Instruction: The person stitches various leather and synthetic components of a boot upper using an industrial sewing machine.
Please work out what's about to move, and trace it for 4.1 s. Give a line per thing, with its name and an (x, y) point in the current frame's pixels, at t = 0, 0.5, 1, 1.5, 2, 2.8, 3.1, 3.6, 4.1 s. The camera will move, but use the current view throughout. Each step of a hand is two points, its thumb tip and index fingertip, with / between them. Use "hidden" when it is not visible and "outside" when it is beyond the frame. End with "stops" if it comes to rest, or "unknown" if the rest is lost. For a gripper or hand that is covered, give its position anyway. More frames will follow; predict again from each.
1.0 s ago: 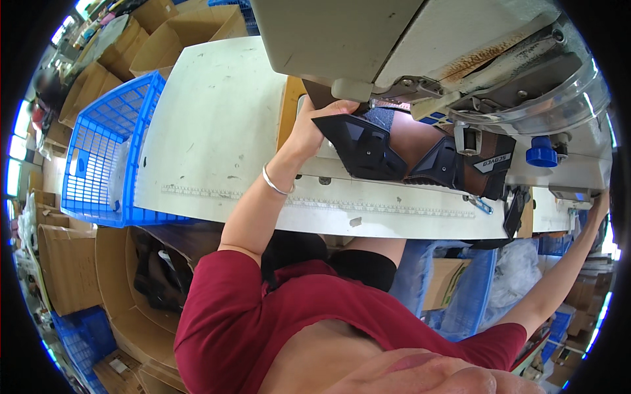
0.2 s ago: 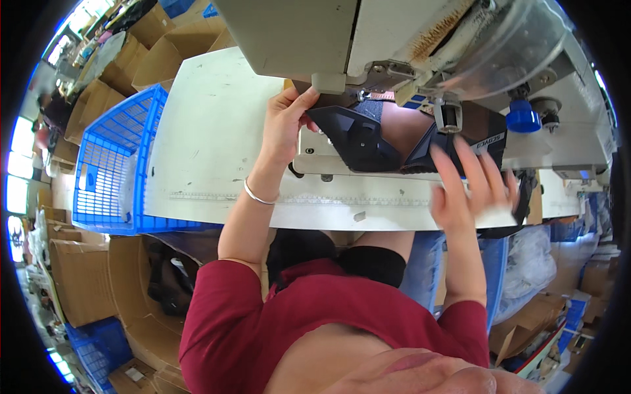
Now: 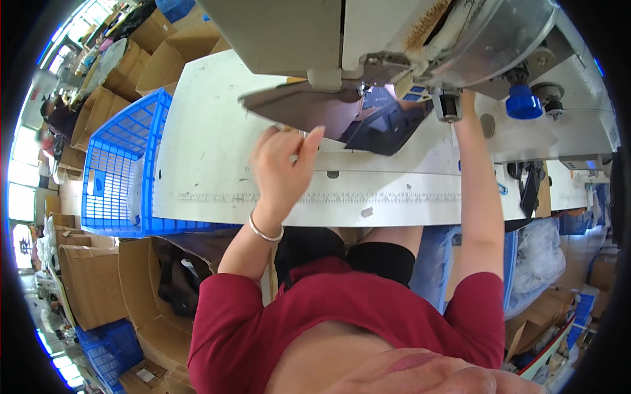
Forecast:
left hand: (306, 140)/(303, 142) (317, 138)/(343, 111) (337, 138)/(352, 115) (336, 134)/(351, 112) (333, 128)/(348, 110) (331, 120)/(342, 108) (327, 116)/(343, 107) (324, 111)/(337, 103) (326, 106)/(336, 99)
right hand: (428, 78)/(431, 72) (394, 121)/(405, 94) (384, 112)/(395, 103) (385, 109)/(393, 103) (388, 110)/(389, 101) (386, 113)/(391, 101) (386, 114)/(392, 101) (386, 114)/(391, 99) (389, 100)/(395, 99)

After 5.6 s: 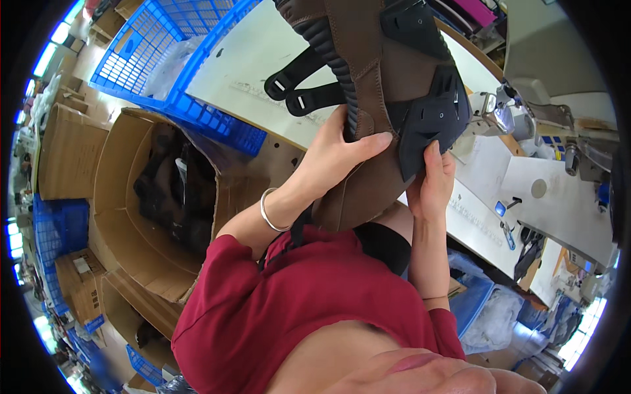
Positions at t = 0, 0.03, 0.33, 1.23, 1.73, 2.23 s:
brown and black boot upper: (385, 98) (384, 102) (396, 97) (160, 178) hidden hidden
left hand: (386, 135)/(371, 116) (386, 136)/(371, 116) (394, 135)/(381, 116) (175, 205)/(162, 211) (255, 118)/(254, 106) (392, 156)/(403, 146)
right hand: (434, 143)/(417, 132) (436, 145)/(418, 133) (443, 149)/(427, 136) (376, 193)/(363, 189) (501, 233)/(507, 230) (502, 238)/(501, 238)

